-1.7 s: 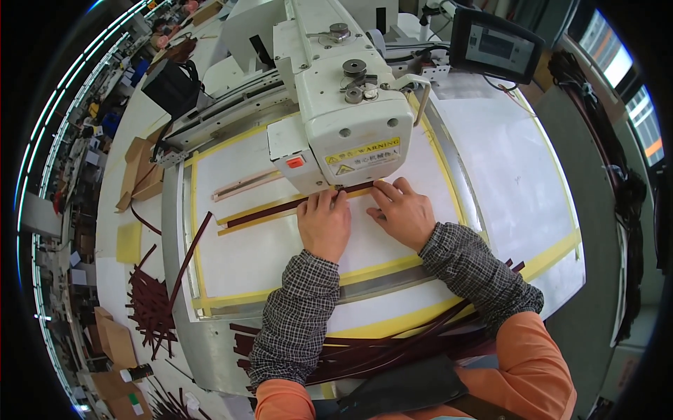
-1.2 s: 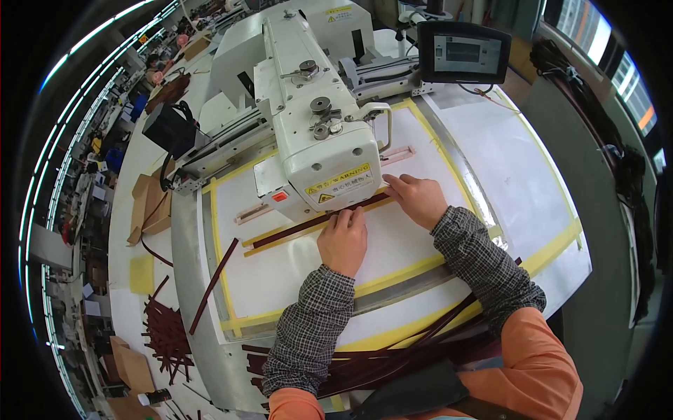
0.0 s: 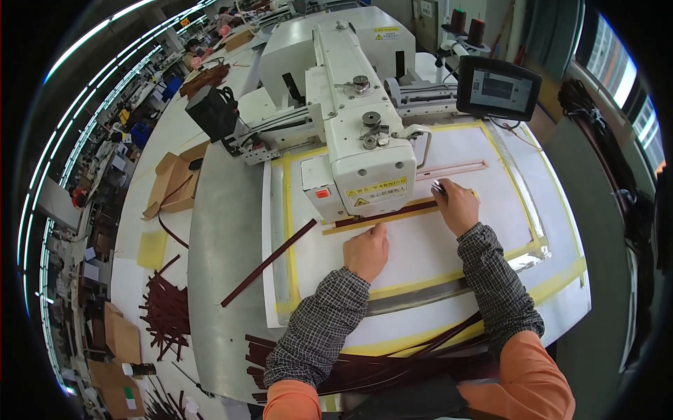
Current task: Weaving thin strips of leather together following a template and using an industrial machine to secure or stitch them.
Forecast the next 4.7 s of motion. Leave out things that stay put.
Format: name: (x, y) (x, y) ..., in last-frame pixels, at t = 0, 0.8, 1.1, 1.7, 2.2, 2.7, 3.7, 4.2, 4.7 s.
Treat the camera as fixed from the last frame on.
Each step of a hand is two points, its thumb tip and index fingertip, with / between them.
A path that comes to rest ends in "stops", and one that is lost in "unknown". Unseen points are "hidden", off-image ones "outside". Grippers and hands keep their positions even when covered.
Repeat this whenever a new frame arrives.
maroon leather strip: (400, 211) (443, 202) (442, 202) (438, 203) (423, 207) (411, 209) (373, 221) (357, 225) (338, 227)
small black thread snips: (439, 188) (391, 229) (394, 231) (401, 232) (410, 229) (402, 234) (402, 235) (405, 234) (412, 229)
left hand: (384, 236)/(381, 231) (383, 240)/(384, 233) (381, 240)/(382, 234) (378, 240)/(378, 234) (360, 234)/(359, 220) (354, 236)/(358, 220) (365, 232)/(363, 220) (357, 232)/(354, 222) (356, 232)/(351, 224)
right hand: (434, 192)/(441, 186) (399, 229)/(390, 215) (399, 230)/(392, 216) (405, 229)/(400, 214) (407, 225)/(414, 209) (397, 235)/(399, 214) (402, 231)/(402, 213) (403, 231)/(407, 214) (410, 226)/(412, 211)

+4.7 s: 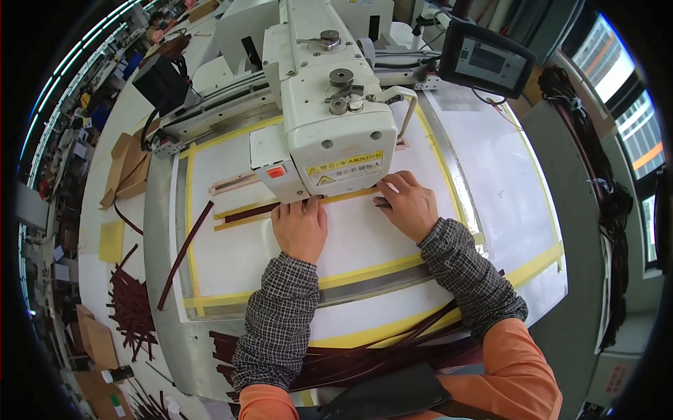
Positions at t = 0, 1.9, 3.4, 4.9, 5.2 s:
maroon leather strip: (182, 253) (137, 292) hidden hidden hidden
maroon leather strip: (301, 202) (251, 245) stops
long maroon leather strip: hidden hidden hidden (355, 301) (379, 269)
small black thread snips: (383, 204) (460, 211) (400, 288) (508, 225) (521, 199)
left hand: (321, 207)/(315, 198) (137, 293)/(134, 285) (256, 301)/(248, 288) (255, 337)/(257, 336) (272, 313)/(275, 310)
right hand: (380, 200)/(383, 184) (446, 213)/(441, 205) (389, 304)/(390, 294) (491, 236)/(493, 235) (511, 200)/(517, 196)

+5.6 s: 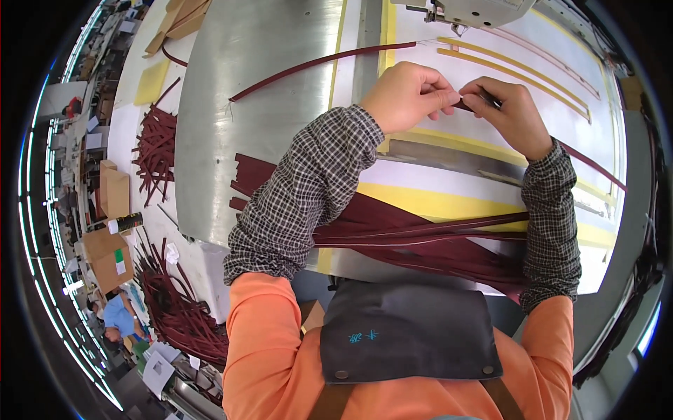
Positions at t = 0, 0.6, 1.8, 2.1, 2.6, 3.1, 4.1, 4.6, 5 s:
long maroon leather strip: (565, 148) (543, 137) (559, 141) (579, 131) (579, 127) (570, 121) (561, 105) (599, 129) (483, 212)
small black thread snips: (490, 99) (474, 108) (464, 111) (486, 54) hidden hidden hidden hidden (527, 74)
left hand: (451, 101)/(450, 103) (437, 100)/(436, 90) (433, 109)/(431, 104) (442, 64)/(446, 53) (441, 62)/(448, 54) (443, 65)/(453, 54) (448, 75)/(454, 56) stops
right hand: (472, 100)/(470, 93) (450, 107)/(450, 100) (449, 111)/(454, 106) (471, 54)/(480, 62) (466, 52)/(469, 50) (458, 53)/(462, 51) (535, 92)/(540, 87) unknown

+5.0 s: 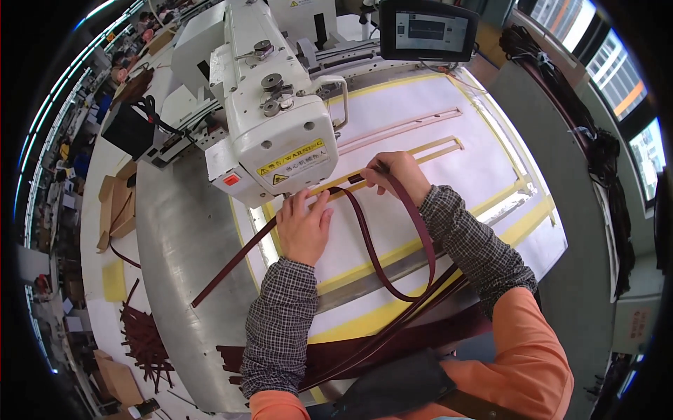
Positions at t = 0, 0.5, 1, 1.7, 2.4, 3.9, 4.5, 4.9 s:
long maroon leather strip: (410, 298) (400, 305) (412, 298) (412, 264) (387, 167) (388, 167) (382, 164) (389, 162)
small black thread snips: (383, 167) (361, 169) (361, 170) (404, 155) (463, 142) (335, 209) (347, 207) hidden
left hand: (328, 211)/(326, 192) (328, 213)/(327, 193) (328, 214)/(327, 193) (326, 211)/(325, 192) (321, 214)/(318, 196) (324, 212)/(322, 193) (322, 210)/(316, 193) (344, 203)/(326, 184)
right hand: (368, 171)/(373, 175) (351, 179)/(364, 179) (347, 181)/(360, 181) (387, 166)/(402, 160) (451, 147)/(459, 137) (336, 208)/(342, 185) (344, 202)/(340, 182) (357, 189)/(346, 173)

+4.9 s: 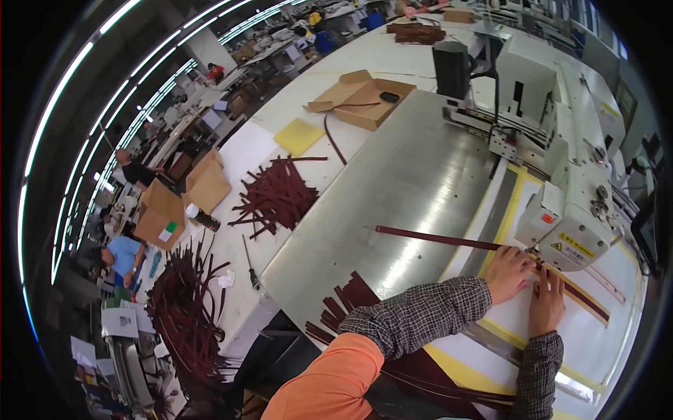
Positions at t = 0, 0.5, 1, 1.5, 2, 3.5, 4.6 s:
long maroon leather strip: (571, 289) (565, 279) (554, 276) (544, 265) (534, 258) (496, 234) (474, 230)
left hand: (524, 284)/(529, 261) (522, 279)/(526, 256) (515, 267)/(516, 256) (518, 266)/(517, 255) (519, 266)/(516, 257) (520, 273)/(520, 256) (499, 262)/(506, 249)
right hand: (538, 284)/(544, 267) (534, 280)/(540, 264) (538, 281)/(548, 266) (539, 279)/(548, 264) (540, 279)/(550, 264) (538, 284)/(550, 269) (508, 283)/(523, 267)

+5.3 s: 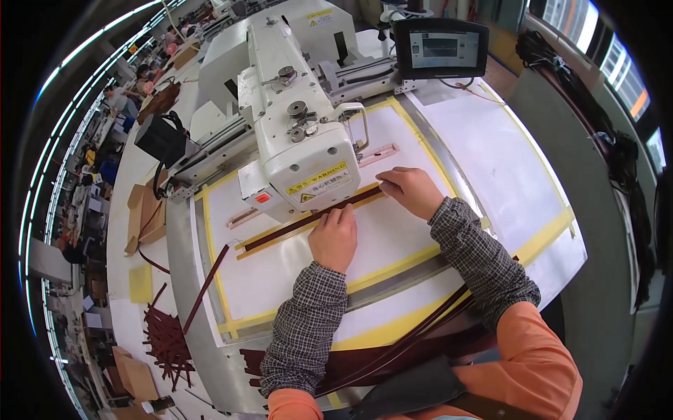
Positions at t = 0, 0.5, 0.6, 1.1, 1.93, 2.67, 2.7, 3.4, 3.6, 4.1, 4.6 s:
long maroon leather strip: (312, 218) (315, 218) (315, 218) (347, 200) (405, 176) (405, 176) (407, 176) (383, 183) (379, 185) (362, 191) (347, 197)
left hand: (352, 217)/(348, 205) (361, 204)/(356, 197) (359, 205)/(355, 198) (346, 219)/(341, 216) (353, 227)/(352, 220) (350, 228)/(349, 222) (350, 228)/(349, 221) (335, 216)/(327, 206) stops
right hand: (382, 189)/(379, 179) (381, 190)/(383, 184) (381, 184)/(386, 178) (406, 169)/(413, 157) (368, 213)/(362, 197) (366, 215)/(363, 198) (367, 214)/(365, 197) (374, 206)/(375, 189) stops

